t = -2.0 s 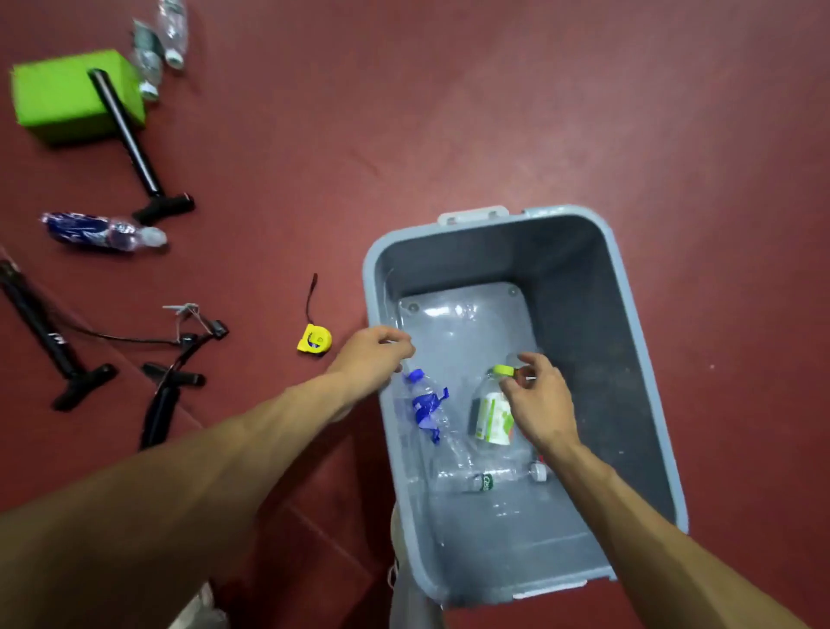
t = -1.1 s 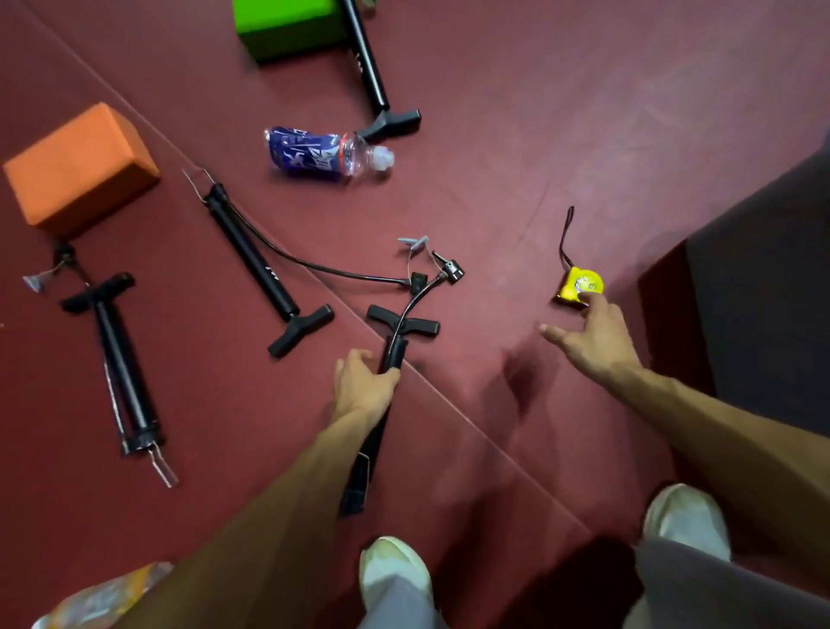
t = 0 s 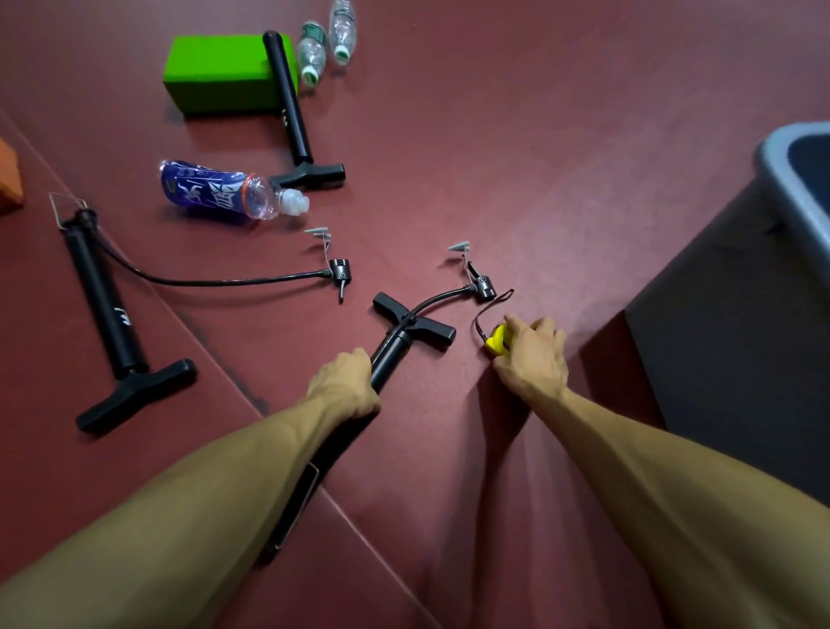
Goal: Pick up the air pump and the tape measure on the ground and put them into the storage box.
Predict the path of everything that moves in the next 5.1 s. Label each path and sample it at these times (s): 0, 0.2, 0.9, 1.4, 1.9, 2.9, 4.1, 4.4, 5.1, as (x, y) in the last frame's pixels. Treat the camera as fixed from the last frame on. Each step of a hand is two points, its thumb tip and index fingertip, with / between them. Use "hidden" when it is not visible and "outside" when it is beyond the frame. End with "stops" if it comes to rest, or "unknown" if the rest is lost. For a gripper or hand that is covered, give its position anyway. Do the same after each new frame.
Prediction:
yellow tape measure: (499, 341) (494, 334) outside outside outside hidden hidden hidden hidden
black air pump with hose: (348, 421) (358, 392) outside outside (821, 508) hidden hidden hidden hidden
black air pump with hose: (108, 309) (108, 309) (108, 309) (108, 309) (108, 309) (108, 309) (116, 309) (142, 303) outside
sports drink bottle with dark blue label: (230, 192) (230, 192) (230, 192) (230, 192) (230, 192) (230, 192) (219, 218) (222, 226) outside
left hand: (378, 403)/(357, 369) (395, 378)/(370, 346) outside outside outside outside (142, 285)/(78, 274) (158, 286)/(102, 274) outside
right hand: (509, 358)/(506, 328) (486, 348)/(502, 328) outside outside outside outside (222, 229)/(241, 205) (223, 242)/(239, 212) outside

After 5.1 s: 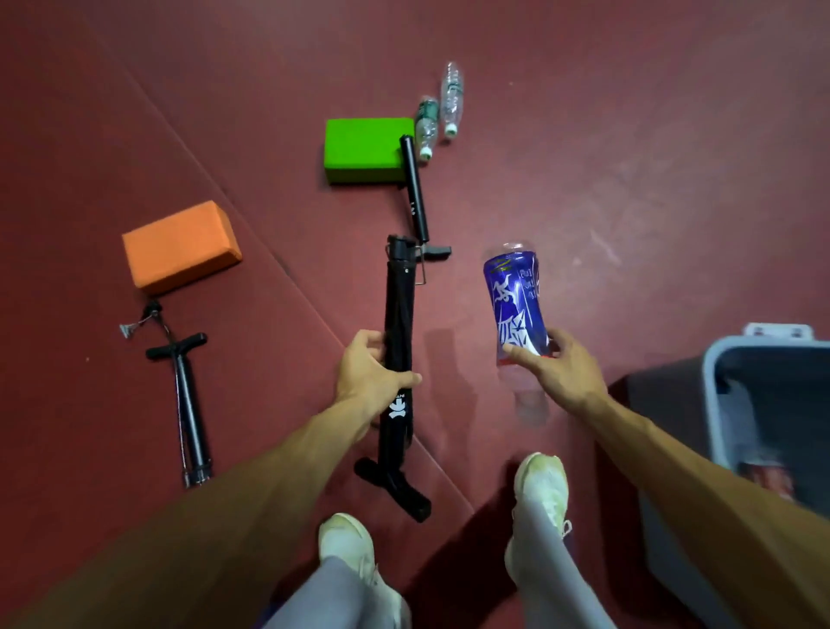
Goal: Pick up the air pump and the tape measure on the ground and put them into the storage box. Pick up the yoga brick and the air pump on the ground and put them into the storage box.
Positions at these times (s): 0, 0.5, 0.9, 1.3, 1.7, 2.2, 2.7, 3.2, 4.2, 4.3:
black air pump with hose: (398, 363) (637, 409) (753, 481) (673, 483) (682, 491) stops
sports drink bottle with dark blue label: (517, 324) (823, 422) outside (804, 501) (760, 458) stops
black air pump without hose: (415, 195) (415, 195) (415, 195) (415, 195) (415, 195) (415, 195) (415, 195) (415, 195) (427, 165) (421, 164)
left hand: (422, 380)/(392, 342) (792, 426)/(766, 391) outside (776, 498)/(730, 465) (804, 467)/(769, 442) (563, 291)/(555, 276) (380, 90)/(375, 90) (370, 90)/(365, 92) (361, 140)/(346, 139) (364, 134)/(349, 128)
right hand: (504, 347)/(518, 339) outside outside outside outside (681, 315)/(677, 285) (537, 116)/(542, 102) (448, 128)/(456, 129) (416, 143)/(424, 145) (413, 140)/(419, 142)

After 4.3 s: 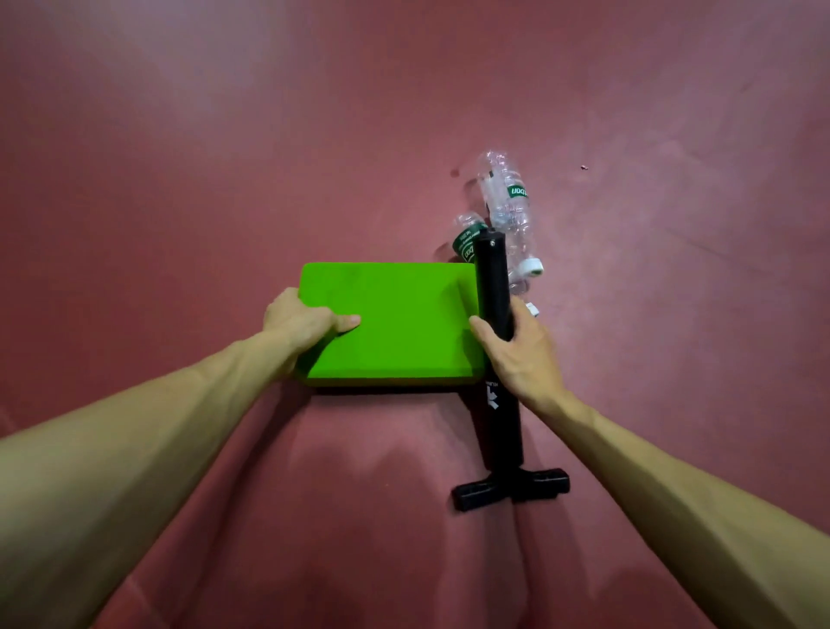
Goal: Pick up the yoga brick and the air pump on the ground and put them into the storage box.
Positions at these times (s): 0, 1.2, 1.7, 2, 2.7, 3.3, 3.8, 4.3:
green yoga brick: (392, 323) hidden hidden hidden hidden outside outside outside
black air pump without hose: (498, 363) hidden hidden hidden hidden outside stops

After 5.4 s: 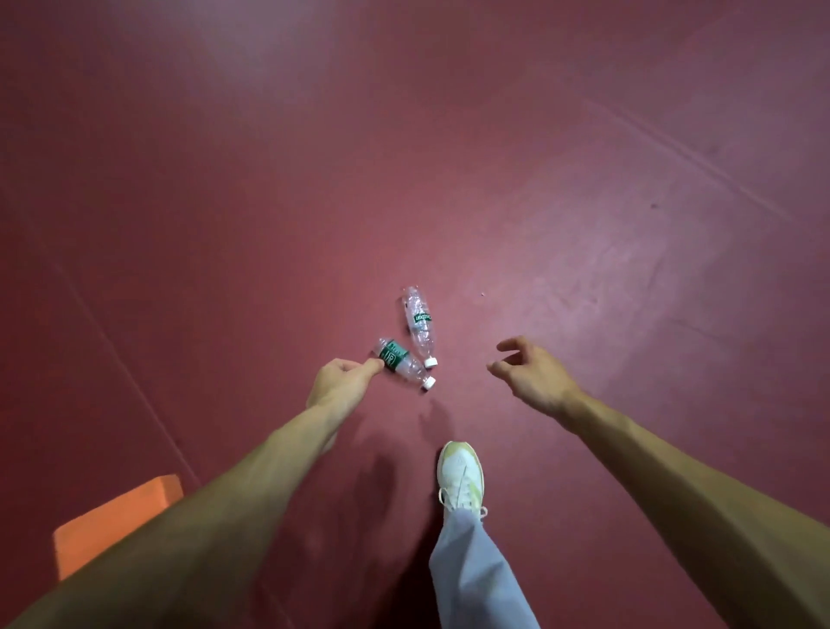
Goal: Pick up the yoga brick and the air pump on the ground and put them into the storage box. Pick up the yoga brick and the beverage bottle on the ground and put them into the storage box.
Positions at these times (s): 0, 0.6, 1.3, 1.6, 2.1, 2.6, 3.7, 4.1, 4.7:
short clear bottle with wide green label: (403, 362) (403, 362) (390, 323) (432, 333) outside outside hidden hidden hidden
tall clear bottle with narrow green label: (419, 323) (419, 323) (460, 313) (532, 346) outside outside hidden hidden hidden
left hand: (380, 356)/(372, 369) (398, 340)/(373, 360) (402, 306)/(372, 306) (450, 308)/(429, 304) outside outside outside outside outside
right hand: (487, 360)/(494, 347) (413, 323)/(437, 315) (443, 321)/(464, 311) (511, 357)/(542, 345) outside outside outside outside outside

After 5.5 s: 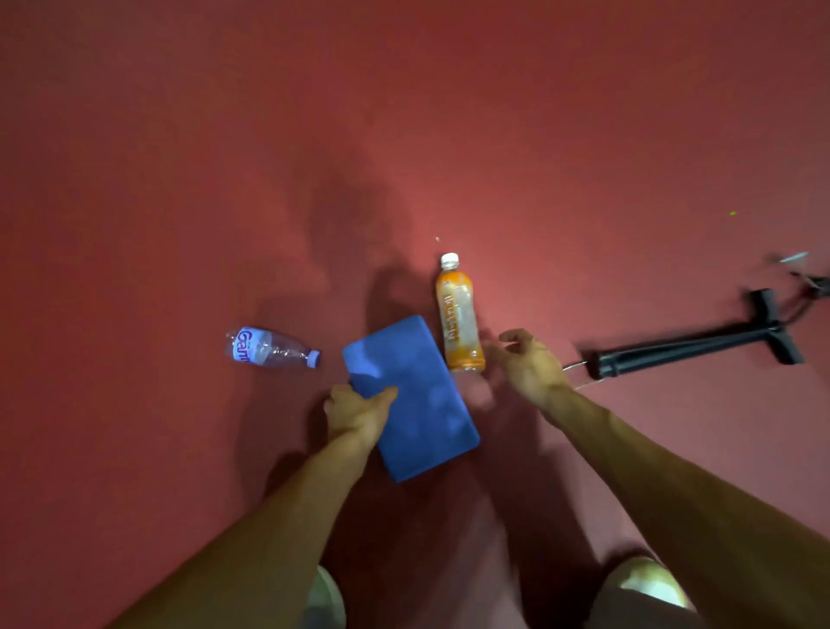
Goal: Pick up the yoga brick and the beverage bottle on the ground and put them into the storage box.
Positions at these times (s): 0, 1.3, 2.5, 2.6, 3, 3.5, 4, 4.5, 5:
blue yoga brick: (411, 396) (457, 364) hidden hidden hidden hidden outside outside outside
orange-label beverage bottle: (458, 315) (576, 315) hidden outside outside outside outside outside hidden
left hand: (393, 387)/(363, 391) (442, 341)/(426, 341) unknown
right hand: (482, 342)/(496, 341) (571, 349)/(572, 343) unknown

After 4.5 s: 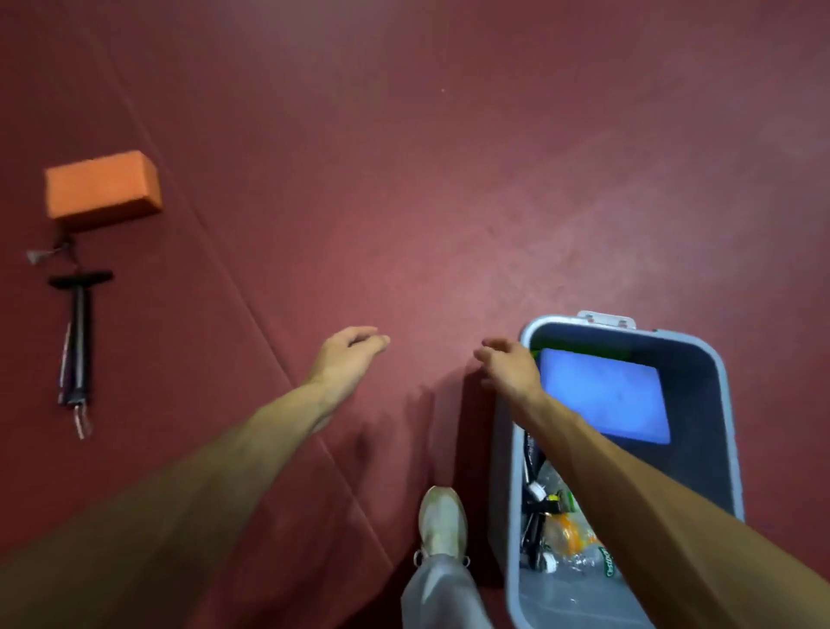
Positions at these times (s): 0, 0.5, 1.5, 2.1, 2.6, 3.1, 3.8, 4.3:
small clear bottle with pale blue cap and purple lettering: hidden hidden outside outside outside (3, 517) outside outside
black air pump with hose: (78, 341) (78, 341) (78, 341) (78, 341) (82, 345) (135, 385) (52, 483) (66, 566)
left hand: (386, 337)/(382, 329) outside outside outside (21, 500)/(4, 498) (37, 497)/(13, 487) outside outside
right hand: (474, 353)/(476, 346) outside outside (27, 476)/(31, 461) (52, 417)/(75, 407) (91, 427)/(103, 397) (1, 540)/(11, 524) outside

